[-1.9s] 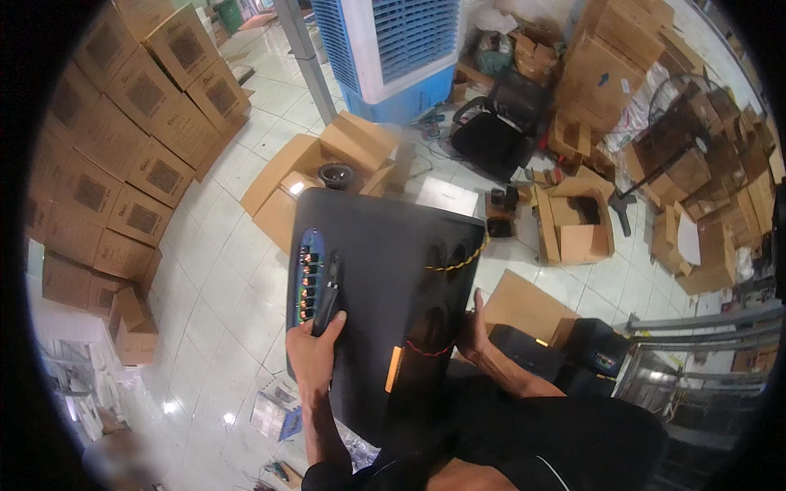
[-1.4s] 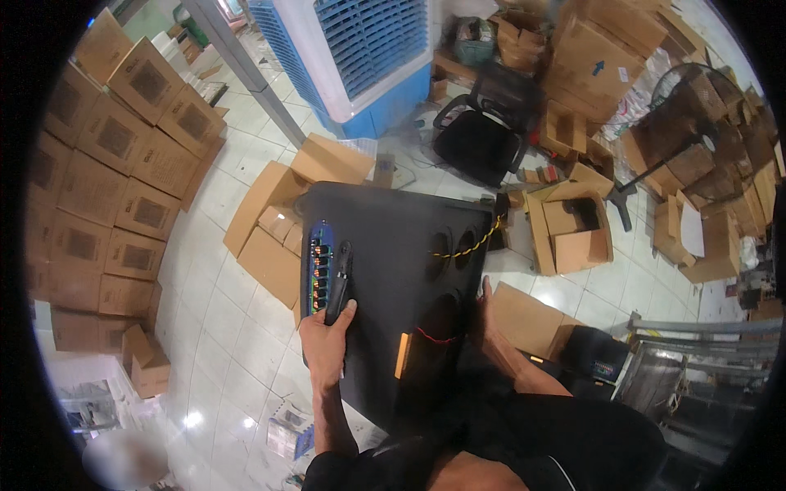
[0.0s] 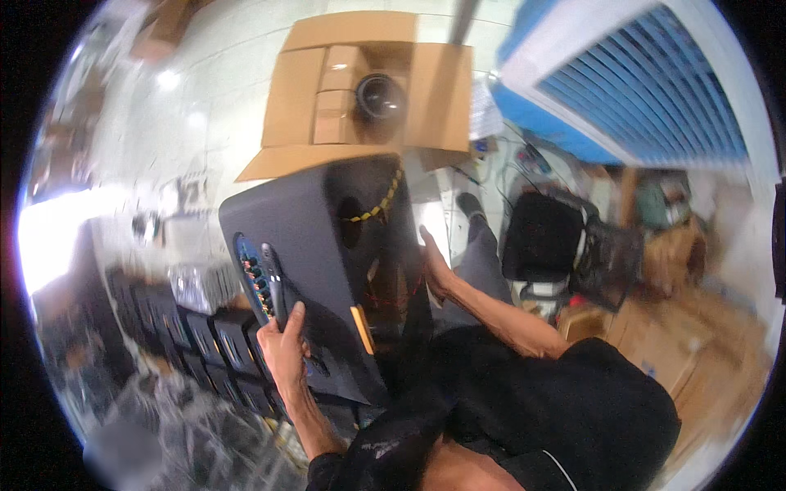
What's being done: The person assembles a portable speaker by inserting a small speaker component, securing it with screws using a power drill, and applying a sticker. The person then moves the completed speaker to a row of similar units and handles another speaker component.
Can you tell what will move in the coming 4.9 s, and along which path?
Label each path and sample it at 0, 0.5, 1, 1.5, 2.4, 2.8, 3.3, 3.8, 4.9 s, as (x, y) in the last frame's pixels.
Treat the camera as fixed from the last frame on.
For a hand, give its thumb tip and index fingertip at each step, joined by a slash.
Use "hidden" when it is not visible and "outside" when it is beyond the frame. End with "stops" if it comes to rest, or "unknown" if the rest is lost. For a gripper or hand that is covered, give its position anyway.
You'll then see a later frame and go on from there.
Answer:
black portable speaker cabinet with blue control panel: (332, 276) (372, 279) (384, 262) (398, 258) (413, 246) stops
round black woofer speaker driver: (379, 97) (379, 97) (379, 97) (379, 97) (379, 97) (379, 97) (361, 89) (359, 86) (428, 146)
left hand: (296, 304)/(297, 328) (367, 289)/(367, 310) (390, 263)/(385, 280) (398, 257)/(396, 276) (412, 243)/(411, 264) (412, 244)/(410, 264) (415, 244)/(413, 265) (415, 242)/(413, 264) (422, 243)/(400, 257)
right hand: (421, 225)/(393, 241) (422, 233)/(431, 233) (456, 234)/(466, 233) (494, 260)/(491, 241) (517, 226)/(522, 207) (390, 116)/(400, 110) (355, 114)/(364, 107) (366, 98)/(371, 95) (457, 147)/(462, 133)

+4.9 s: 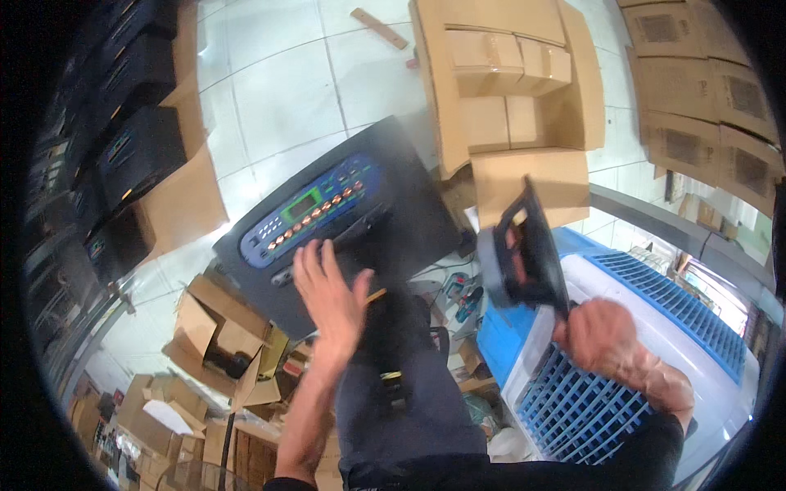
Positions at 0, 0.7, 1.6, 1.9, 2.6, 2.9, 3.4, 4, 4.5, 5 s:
round black woofer speaker driver: (528, 255) (434, 375) (376, 373) (365, 374) (365, 332) (366, 315) (371, 348) (379, 373) (393, 352) (388, 335)
left hand: (370, 272)/(336, 251) (419, 399)/(403, 351) (329, 365)/(337, 357) (320, 356)/(326, 351) (323, 323)/(327, 319) (326, 321)/(330, 314) (334, 352)/(339, 341) (346, 368)/(350, 351) (382, 352)/(371, 335) (375, 336)/(363, 322)
right hand: (559, 319)/(579, 325) (426, 434)/(445, 433) (436, 348)/(454, 334) (434, 346)/(443, 339) (441, 336)/(444, 332) (442, 330)/(451, 323) (446, 319)/(456, 314) (415, 367)/(411, 344) (417, 347)/(418, 332) (413, 331)/(416, 320)

